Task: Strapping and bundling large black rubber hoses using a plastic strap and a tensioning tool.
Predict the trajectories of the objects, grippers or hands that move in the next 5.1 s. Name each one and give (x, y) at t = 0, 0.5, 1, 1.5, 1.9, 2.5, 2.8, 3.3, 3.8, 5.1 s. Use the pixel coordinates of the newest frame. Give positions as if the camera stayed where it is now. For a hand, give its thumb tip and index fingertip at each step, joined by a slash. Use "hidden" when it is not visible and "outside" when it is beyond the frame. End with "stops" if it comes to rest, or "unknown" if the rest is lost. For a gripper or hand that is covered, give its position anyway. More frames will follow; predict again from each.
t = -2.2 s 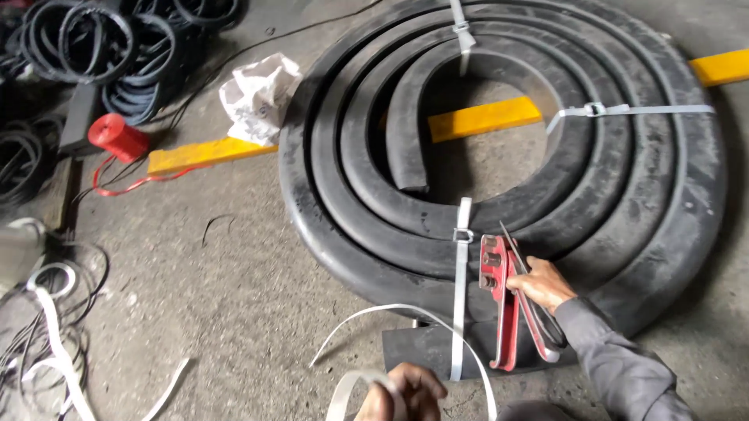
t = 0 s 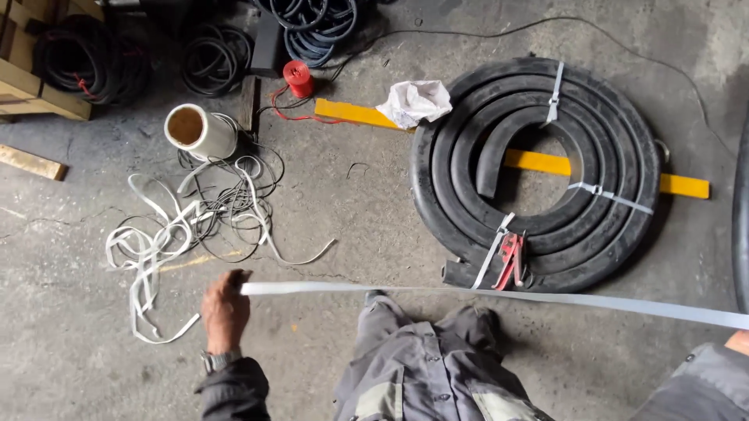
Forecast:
length of white plastic strap: (491, 294) (504, 313) (510, 293) (509, 336) (460, 298) outside (326, 408) (360, 310) (346, 292) (334, 269)
small white printed sack: (414, 103) (414, 103) (414, 103) (414, 103) (414, 103) (414, 103) (414, 103) (414, 103) (414, 103) (415, 215)
left hand: (247, 275)/(249, 272) (232, 266)/(231, 264) (304, 234)/(305, 227) (432, 168)/(435, 167) (428, 247)/(445, 257) (405, 265)/(416, 255) (381, 274)/(391, 263) (402, 275)/(410, 262) (393, 309)/(416, 302) (410, 190)/(400, 185)

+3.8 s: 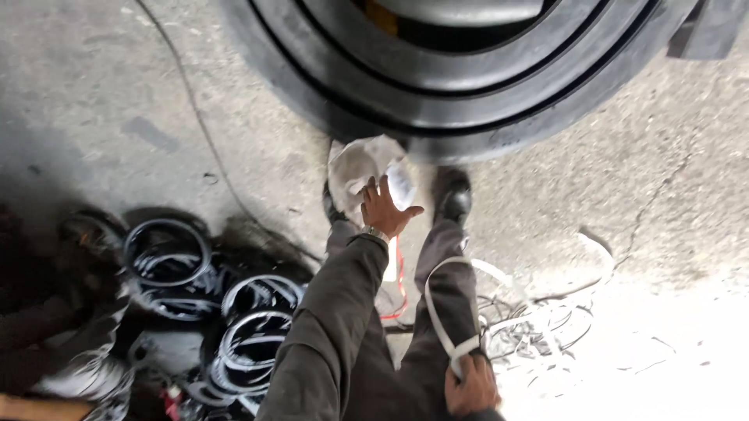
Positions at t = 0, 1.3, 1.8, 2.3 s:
length of white plastic strap: (451, 292) (427, 315) (429, 332) (432, 350)
small white printed sack: (369, 173) (254, 282) (231, 279) (263, 276)
left hand: (421, 209)/(380, 174) (226, 344)/(235, 352) (219, 323)/(226, 328) (235, 318)/(243, 321)
right hand: (451, 367)/(461, 354) outside/(433, 398) unknown

